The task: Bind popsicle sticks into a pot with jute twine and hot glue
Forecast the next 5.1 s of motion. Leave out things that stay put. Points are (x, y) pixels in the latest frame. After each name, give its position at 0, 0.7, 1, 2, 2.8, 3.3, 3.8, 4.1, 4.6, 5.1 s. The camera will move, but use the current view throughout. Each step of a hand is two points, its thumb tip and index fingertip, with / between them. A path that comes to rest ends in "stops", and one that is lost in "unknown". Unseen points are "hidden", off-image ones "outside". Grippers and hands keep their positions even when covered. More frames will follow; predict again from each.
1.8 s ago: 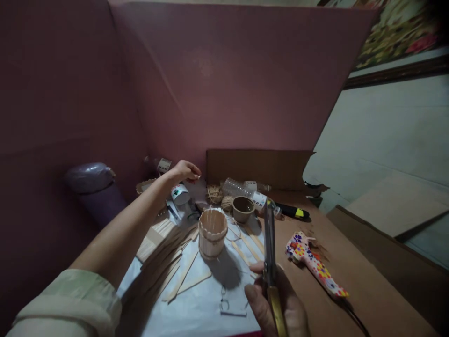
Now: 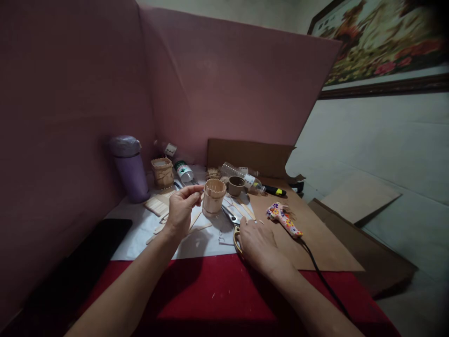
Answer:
gold-handled scissors: (236, 227) (243, 234) stops
round popsicle-stick pot with twine bands: (214, 197) (214, 197) (214, 197) (215, 219) (213, 224) (219, 219) (220, 217) (220, 216) (220, 214) (224, 209)
small cut piece of popsicle stick: (202, 191) (202, 194) (202, 194) (206, 193) (203, 201) (213, 197) (215, 203) (215, 204) (213, 202) (220, 207)
left hand: (205, 194)/(204, 188) (204, 190)/(200, 191) (203, 192)/(201, 192) (208, 194)/(204, 193) (205, 200)/(201, 200) (214, 199)/(212, 197) (216, 204)/(214, 203) (215, 203)/(214, 204) (213, 201)/(213, 201) (219, 207)/(217, 210)

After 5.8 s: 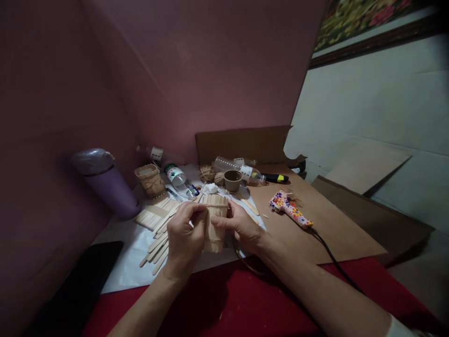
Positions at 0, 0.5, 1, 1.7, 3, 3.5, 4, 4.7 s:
right hand: (210, 220)/(212, 202) (211, 221)/(212, 203) (213, 219)/(211, 201) (213, 218)/(215, 197) (214, 218)/(215, 196) (215, 221)/(209, 198) (213, 223)/(213, 195) (213, 216)/(215, 193)

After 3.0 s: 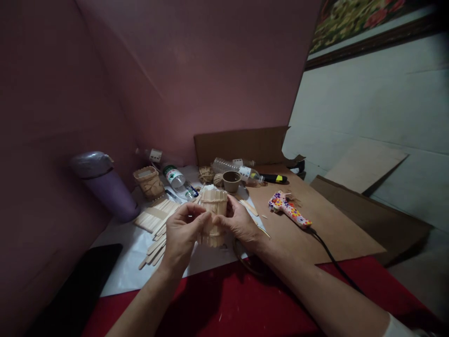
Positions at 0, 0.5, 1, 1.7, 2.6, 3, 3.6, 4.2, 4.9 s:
round popsicle-stick pot with twine bands: (214, 218) (212, 220) (212, 219) (214, 218) (214, 217) (214, 217) (215, 218) (213, 217) (219, 210)
small cut piece of popsicle stick: (210, 214) (209, 212) (209, 212) (210, 212) (210, 213) (209, 212) (210, 212) (201, 211) (212, 216)
left hand: (211, 212)/(204, 213) (209, 210)/(203, 214) (209, 210)/(203, 215) (209, 210)/(205, 215) (209, 211)/(207, 217) (208, 210)/(205, 216) (208, 211)/(206, 218) (201, 208)/(199, 212) (211, 216)/(211, 221)
right hand: (212, 219)/(213, 197) (213, 222)/(208, 199) (211, 224)/(212, 196) (211, 217)/(213, 194) (212, 215)/(213, 193) (211, 218)/(213, 196) (211, 213)/(212, 195) (215, 211)/(213, 196) (219, 203)/(217, 192)

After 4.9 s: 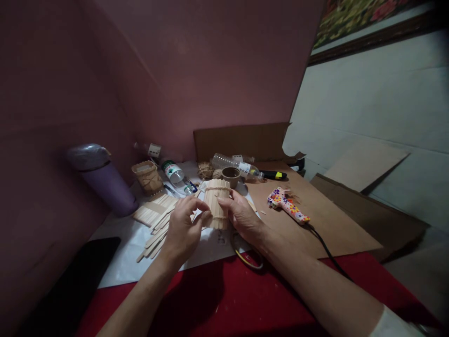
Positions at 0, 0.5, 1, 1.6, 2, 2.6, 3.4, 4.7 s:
round popsicle-stick pot with twine bands: (217, 205) (211, 212) stops
left hand: (209, 211)/(209, 215) (199, 206)/(201, 211) (202, 205)/(206, 210) (203, 205)/(206, 208) (203, 205)/(205, 210) (203, 205)/(204, 211) (200, 198)/(197, 197) (204, 200)/(206, 190)
right hand: (218, 197)/(215, 187) (212, 205)/(208, 193) (213, 204)/(209, 194) (213, 204)/(209, 194) (213, 206)/(211, 194) (211, 208)/(210, 194) (210, 208)/(210, 193) (214, 207)/(212, 190)

